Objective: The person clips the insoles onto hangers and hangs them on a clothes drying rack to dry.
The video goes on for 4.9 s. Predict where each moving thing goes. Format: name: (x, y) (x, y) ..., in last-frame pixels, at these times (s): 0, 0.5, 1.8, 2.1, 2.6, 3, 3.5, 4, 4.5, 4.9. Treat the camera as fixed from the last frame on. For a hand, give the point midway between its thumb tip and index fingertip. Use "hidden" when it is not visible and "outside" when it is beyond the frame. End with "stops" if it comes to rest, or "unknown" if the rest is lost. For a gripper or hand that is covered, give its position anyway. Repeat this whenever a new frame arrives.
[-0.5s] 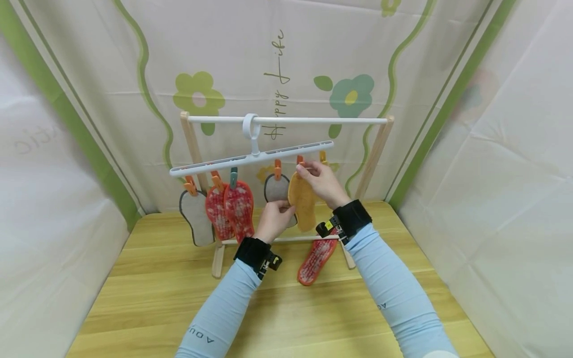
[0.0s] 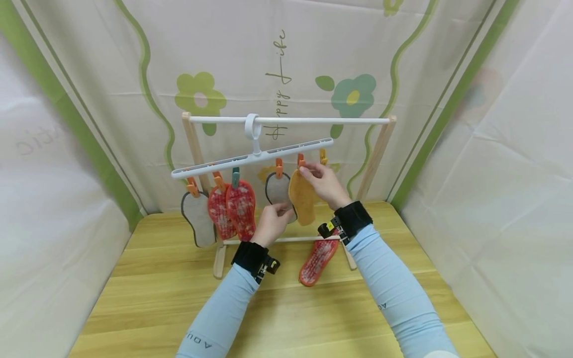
red patterned insole: (319, 259) (319, 259) (319, 259) (319, 259) (319, 259) (319, 259) (317, 254) (319, 261) (326, 276) (331, 279)
left hand: (291, 208) (283, 222) (255, 252) (252, 263) (247, 281) (245, 291) stops
right hand: (301, 167) (304, 167) (328, 201) (330, 226) (328, 255) (323, 257) (315, 258) (316, 266) (322, 272) (330, 266)

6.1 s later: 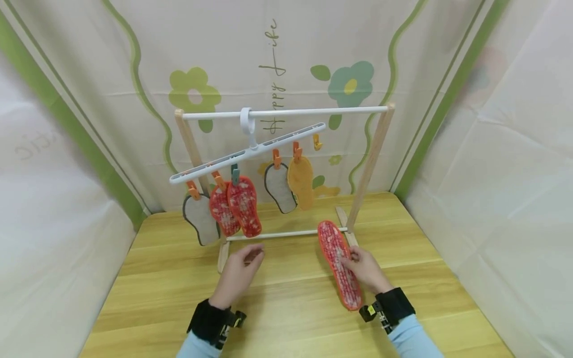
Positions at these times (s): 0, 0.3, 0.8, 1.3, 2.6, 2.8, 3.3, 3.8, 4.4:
red patterned insole: (339, 265) (340, 261) (341, 249) (343, 244) (346, 239) (344, 238) (345, 234) (345, 226) (344, 218)
left hand: (264, 252) (283, 214) (314, 159) (317, 141) (323, 139) (327, 145) (331, 156) stops
right hand: (343, 257) (345, 249) (347, 234) (347, 232) (351, 227) (350, 226) (351, 223) (353, 218) (351, 209)

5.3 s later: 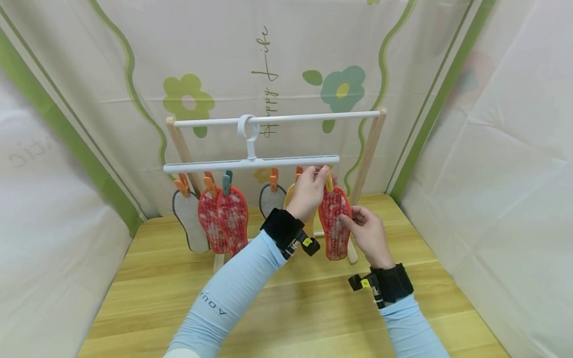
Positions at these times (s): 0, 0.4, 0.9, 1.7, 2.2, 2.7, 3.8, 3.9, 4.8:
white clip hanger: (252, 163) (252, 163) (252, 164) (252, 164) (266, 161) (269, 158) stops
left hand: (329, 168) (330, 169) (330, 170) (329, 171) (342, 170) (343, 172) (331, 188) (328, 191) (250, 231)

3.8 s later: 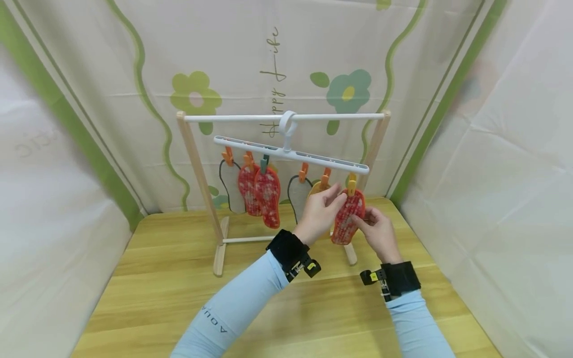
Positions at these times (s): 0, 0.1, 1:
left hand: (344, 189) (341, 192) (261, 222)

